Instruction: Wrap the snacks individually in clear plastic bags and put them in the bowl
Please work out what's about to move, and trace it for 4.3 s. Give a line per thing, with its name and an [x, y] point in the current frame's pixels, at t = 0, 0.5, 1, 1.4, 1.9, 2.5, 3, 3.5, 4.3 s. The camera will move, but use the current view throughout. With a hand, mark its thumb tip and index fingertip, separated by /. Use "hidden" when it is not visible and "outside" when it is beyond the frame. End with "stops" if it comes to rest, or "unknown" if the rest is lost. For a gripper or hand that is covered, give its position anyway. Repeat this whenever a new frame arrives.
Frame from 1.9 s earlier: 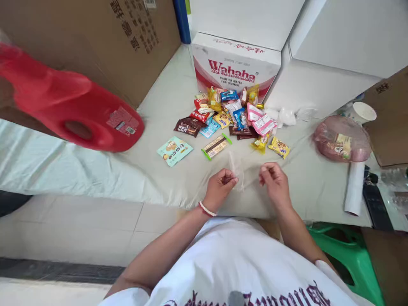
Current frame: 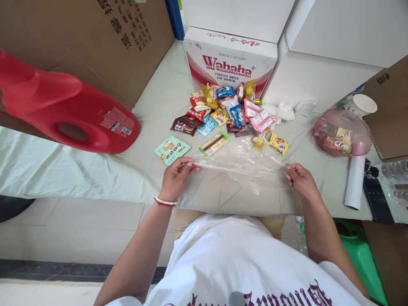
clear plastic bag: [245, 166] [251, 170] [245, 177] [243, 179] [252, 179] [248, 177] [225, 184] [230, 182] [246, 174]
left hand: [193, 162]/[193, 161] [235, 180]/[224, 186] [215, 178]/[206, 182] [209, 181]/[204, 183] [222, 162]/[218, 160] [227, 191]/[243, 187] [191, 183]/[198, 197] [213, 190]/[214, 174] [207, 174]/[212, 170]
right hand: [284, 167]/[288, 170] [285, 175]/[286, 180] [284, 181]/[284, 186] [279, 190]/[278, 195] [280, 191]/[272, 185] [238, 152]/[235, 153] [237, 142]/[234, 142] [242, 183]/[240, 169] [226, 205]/[214, 197]

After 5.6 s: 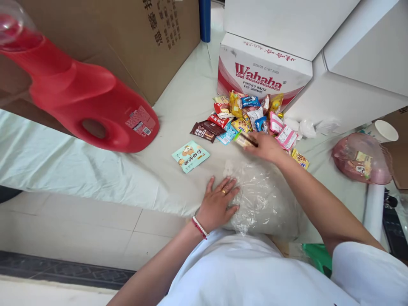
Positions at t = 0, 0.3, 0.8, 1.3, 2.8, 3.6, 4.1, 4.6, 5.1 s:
clear plastic bag: [261, 197] [261, 197] [261, 197] [261, 197] [261, 197] [261, 197] [256, 197] [259, 192] [253, 185]
green-edged snack bar: [245, 139] [255, 97] [216, 98] hidden [275, 197] [263, 198] [267, 200] stops
left hand: [238, 207]/[242, 189] [241, 213]/[242, 187] [240, 209]/[241, 189] [241, 213]/[240, 184] [223, 214]/[236, 206] [225, 213]/[233, 198] [219, 230]/[233, 226] [226, 199]/[228, 201] [245, 218]/[258, 216]
right hand: [245, 149]/[248, 142] [248, 95]/[254, 101] [207, 95]/[221, 101] unknown

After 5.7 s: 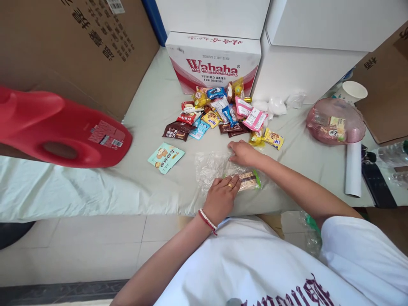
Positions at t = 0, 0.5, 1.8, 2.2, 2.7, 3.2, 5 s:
clear plastic bag: [226, 170] [237, 179] [240, 179] [247, 179] [230, 182] [237, 176] [327, 109]
green-edged snack bar: [245, 181] hidden [240, 179] [244, 180] [230, 181] [237, 174] [327, 109]
left hand: [233, 190]/[241, 181] [233, 192]/[239, 187] [239, 185]/[243, 180] [237, 184]/[241, 180] [228, 181]/[229, 172] [228, 178]/[227, 182] [200, 196]/[205, 193]
right hand: [230, 158]/[229, 150] [240, 191]/[235, 193] [257, 178]/[250, 175] [262, 178]/[263, 179] [238, 180]/[233, 178] [225, 194]/[232, 179] [341, 106]/[336, 102]

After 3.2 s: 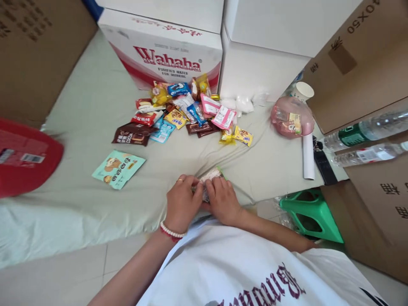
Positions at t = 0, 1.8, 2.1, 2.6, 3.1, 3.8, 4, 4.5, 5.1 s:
clear plastic bag: [209, 179] [286, 107] stops
green-edged snack bar: [210, 177] [286, 107] stops
clear plastic bag: [229, 104] [229, 104] [229, 104] [233, 100] [208, 171] [205, 167] [205, 169] [207, 164] [211, 174]
left hand: [200, 182]/[199, 187] [170, 207]/[175, 203] [170, 208]/[176, 203] [167, 206]/[170, 203] [203, 169]/[203, 172] [194, 171]/[199, 177] [201, 171]/[199, 172] [192, 164]/[189, 161] [208, 173]/[203, 171]
right hand: [198, 200]/[205, 182] [297, 104]/[293, 101] [257, 96]/[251, 94] [237, 92]/[241, 96] [216, 173]/[220, 174] [213, 167]/[216, 166] [216, 165]/[219, 165] [227, 170]/[228, 170] [229, 183]/[231, 184]

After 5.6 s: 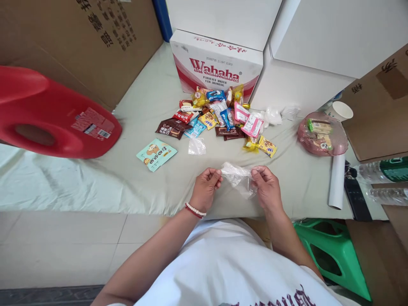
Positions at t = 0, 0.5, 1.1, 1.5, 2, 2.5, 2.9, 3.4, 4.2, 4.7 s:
clear plastic bag: [237, 177] [249, 166] [243, 180] [250, 175] [247, 182] [241, 181] [245, 183] [238, 189] [237, 185] [235, 182]
left hand: [224, 170]/[219, 176] [221, 172]/[217, 175] [240, 176]/[234, 182] [227, 165]/[226, 171] [240, 180]/[238, 178] [232, 176]/[227, 173] [237, 182]/[233, 176] [237, 175]/[233, 176] [226, 167]/[224, 173] [222, 174]/[224, 180]
right hand: [253, 171]/[251, 172] [261, 176]/[264, 178] [252, 184]/[250, 182] [256, 183]/[254, 183] [261, 188]/[259, 189] [266, 175]/[261, 171] [262, 165]/[264, 166] [242, 181]/[244, 181] [249, 183]/[256, 168] [265, 150]/[268, 151]

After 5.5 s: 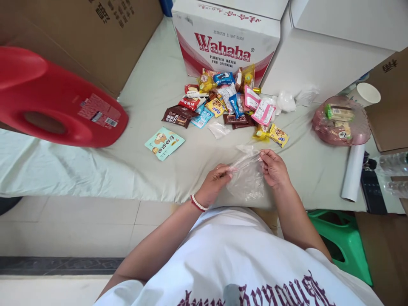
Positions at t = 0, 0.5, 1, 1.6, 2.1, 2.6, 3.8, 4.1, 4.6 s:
clear plastic bag: [246, 174] [239, 179] [237, 181] [237, 171] [236, 174] [233, 176] [235, 178] [249, 180] [245, 174]
left hand: [235, 175]/[236, 172] [238, 147]/[235, 160] [225, 151]/[233, 159] [225, 158]/[224, 164] [229, 167]/[229, 169] [224, 161]/[226, 166] [196, 155]/[191, 149] [225, 173]/[229, 162] [226, 181]/[230, 163]
right hand: [259, 153]/[262, 156] [258, 167]/[258, 169] [256, 165]/[258, 165] [260, 151]/[264, 148] [229, 158]/[232, 161] [233, 159]/[236, 163] [269, 149]/[272, 153] [274, 154]/[274, 159] [250, 112]/[266, 113]

